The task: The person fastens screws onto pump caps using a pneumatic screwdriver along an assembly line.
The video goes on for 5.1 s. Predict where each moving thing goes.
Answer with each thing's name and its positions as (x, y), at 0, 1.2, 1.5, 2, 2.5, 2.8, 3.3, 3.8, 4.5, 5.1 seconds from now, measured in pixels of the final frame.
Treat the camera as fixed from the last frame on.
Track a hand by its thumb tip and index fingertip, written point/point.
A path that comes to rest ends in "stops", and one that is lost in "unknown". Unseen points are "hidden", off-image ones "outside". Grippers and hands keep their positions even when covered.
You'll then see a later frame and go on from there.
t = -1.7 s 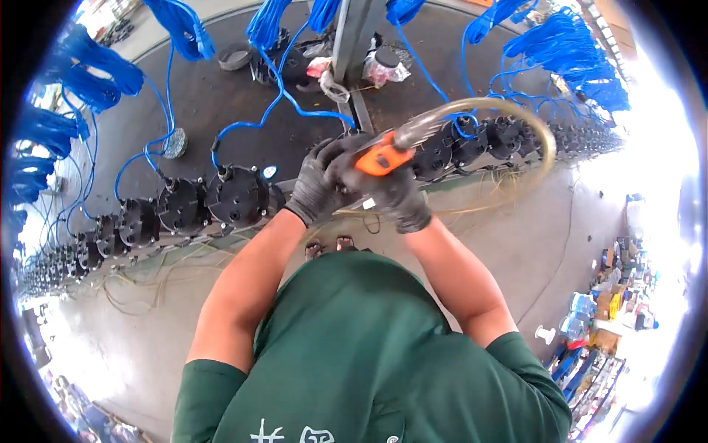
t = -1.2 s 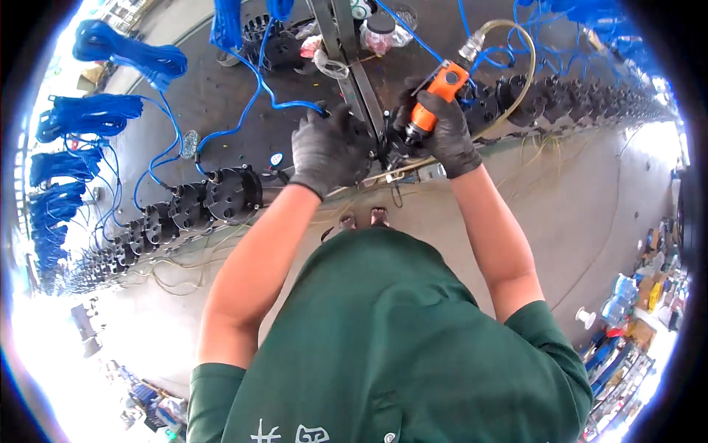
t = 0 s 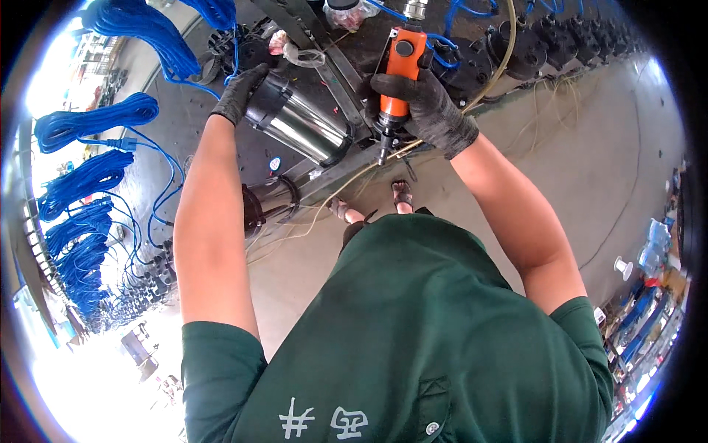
orange pneumatic screwdriver: (399, 78) (261, 122) (259, 113) (270, 133) (254, 126) (254, 125) (254, 133) (377, 65) (484, 41) (487, 40)
steel pump with black cap and blue cord: (294, 120) (351, 125) (351, 123) (350, 130) (353, 129) (348, 136) (336, 154) (327, 146) (303, 138) (315, 169)
left hand: (264, 67)/(269, 70) (355, 167)/(309, 134) (355, 164)/(306, 132) (353, 170)/(306, 133) (358, 166)/(311, 133) (359, 166)/(316, 135) (338, 174)/(307, 145) (333, 164)/(290, 138) (305, 114)/(296, 95) (322, 170)/(307, 143)
right hand: (381, 84)/(371, 75) (246, 127)/(228, 96) (245, 126)/(237, 101) (264, 157)/(244, 130) (256, 166)/(240, 135) (258, 160)/(239, 132) (250, 160)/(236, 143) (345, 111)/(322, 70) (486, 26)/(474, 23) (486, 23)/(476, 25)

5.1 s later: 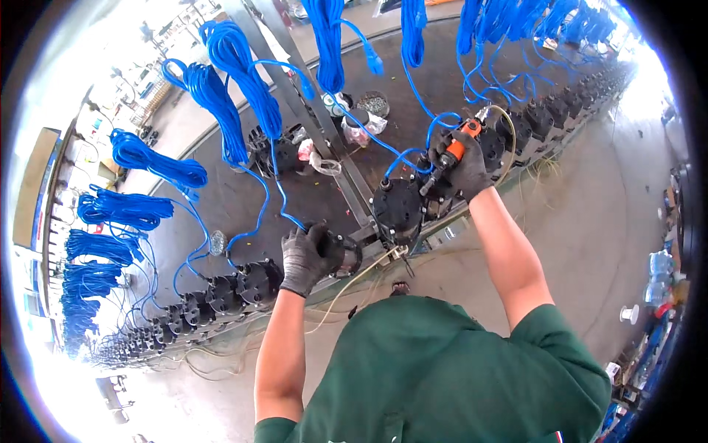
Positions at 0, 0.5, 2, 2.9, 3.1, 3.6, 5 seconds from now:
orange pneumatic screwdriver: (457, 146) (457, 147) (453, 148) (452, 174) (431, 188) (425, 182) (411, 150)
steel pump with black cap and blue cord: (330, 254) (319, 256) (309, 255) stops
left hand: (337, 252)/(327, 230) (325, 245)/(307, 227) (425, 258)/(429, 250) (438, 233)/(438, 230) (437, 232)/(437, 228) (434, 234)/(434, 230) (385, 223)/(384, 211)
right hand: (455, 133)/(450, 136) (457, 129)/(452, 133) (450, 142)/(442, 140) (428, 194)/(425, 169) (420, 212)/(408, 189) (412, 205)/(406, 185) (399, 175)/(383, 147)

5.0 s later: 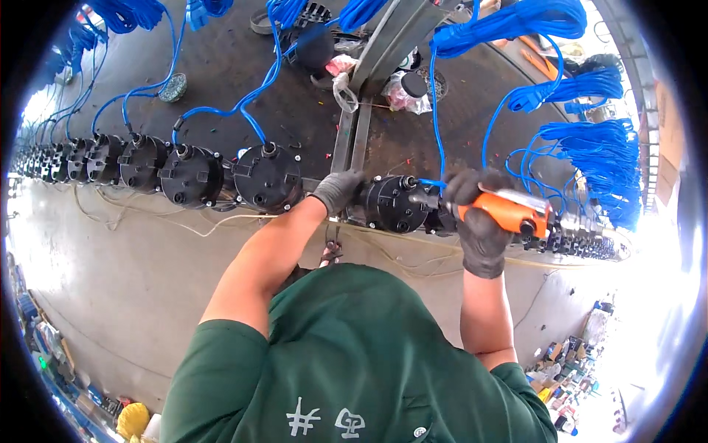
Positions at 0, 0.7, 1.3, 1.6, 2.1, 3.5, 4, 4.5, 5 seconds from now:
orange pneumatic screwdriver: (498, 212) (425, 167) (419, 158) (405, 154) (395, 142) (409, 148) (404, 145) (417, 151) (425, 153)
left hand: (355, 193)/(362, 181) (356, 190)/(361, 181) (345, 189)/(342, 181) (383, 197)/(376, 166) (379, 192)/(370, 161) (426, 161)/(419, 109) (427, 164)/(426, 126) (431, 170)/(432, 126) (433, 176)/(445, 132)
right hand: (463, 216)/(475, 176) (387, 178)/(399, 147) (383, 170)/(393, 151) (374, 166)/(384, 144) (378, 152)/(384, 135) (389, 154)/(386, 123) (405, 127)/(384, 109) (411, 142)/(396, 123) (413, 141)/(389, 129)

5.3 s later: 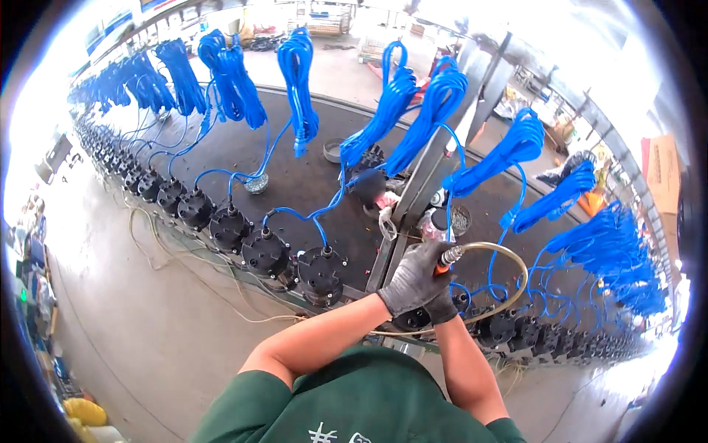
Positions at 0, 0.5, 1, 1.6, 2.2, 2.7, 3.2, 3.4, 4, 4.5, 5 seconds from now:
orange pneumatic screwdriver: (441, 267) (429, 265) (423, 268) (416, 267) (419, 265) (424, 266) (443, 255) (442, 254) (439, 258) (438, 259) (431, 260)
left hand: (448, 273)/(450, 247) (416, 303)/(409, 266) (414, 301)/(413, 276) (410, 300)/(405, 271) (409, 297)/(405, 276) (396, 279)/(395, 264) (453, 269)/(453, 228) (450, 264)/(448, 225) (443, 266)/(451, 241) (444, 276)/(450, 244) (433, 267)/(444, 242)
right hand: (418, 265)/(417, 250) (405, 276)/(412, 262) (400, 278)/(408, 264) (396, 274)/(402, 262) (398, 273)/(404, 260) (403, 273)/(410, 263) unknown

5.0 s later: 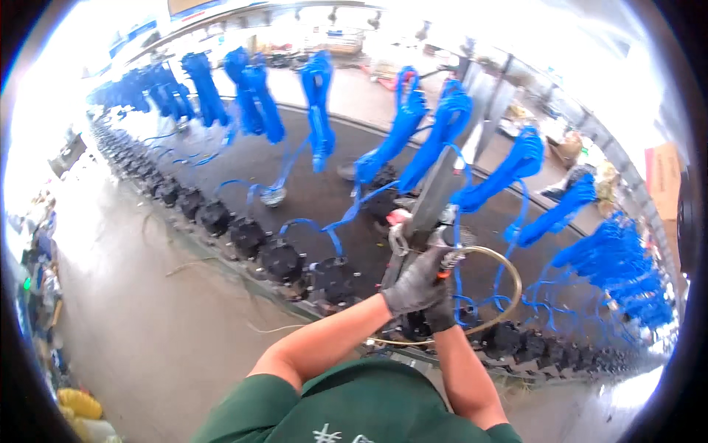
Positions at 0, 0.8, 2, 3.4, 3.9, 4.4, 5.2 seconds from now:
orange pneumatic screwdriver: (444, 270) (451, 270) (453, 272) (426, 269) (425, 271) (501, 332) (454, 322)
left hand: (445, 277)/(456, 253) (454, 283)/(458, 252) (451, 280)/(448, 254) (418, 311)/(416, 287) (417, 310)/(414, 290) (420, 308)/(420, 286) (419, 300)/(418, 286)

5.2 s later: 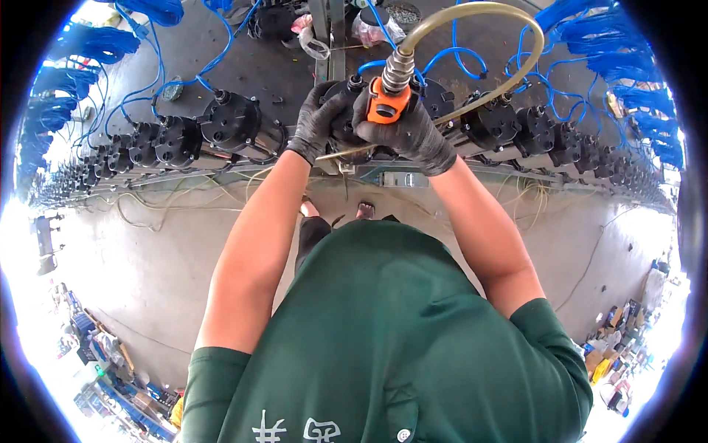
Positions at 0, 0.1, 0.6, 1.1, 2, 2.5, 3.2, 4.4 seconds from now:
orange pneumatic screwdriver: (387, 102) (394, 95) (388, 91) (389, 93) (442, 77) (450, 83) (448, 83) (328, 79)
steel pump with black cap and blue cord: (350, 122) (352, 120) (354, 122) (350, 119) (334, 94) (357, 83) (342, 121) (318, 122)
left hand: (342, 96)/(340, 82) (344, 95)/(342, 82) (343, 95)/(342, 82) (344, 98)/(342, 83) (357, 47)/(349, 40) (384, 47)/(386, 45) (337, 113)/(342, 93) (307, 74)/(308, 63)
right hand: (359, 135)/(356, 103) (361, 126)/(360, 94) (360, 118)/(360, 86) (359, 120)/(361, 87) (454, 72)/(440, 65) (439, 76)/(430, 72) (433, 79)/(428, 72) (315, 111)/(309, 83)

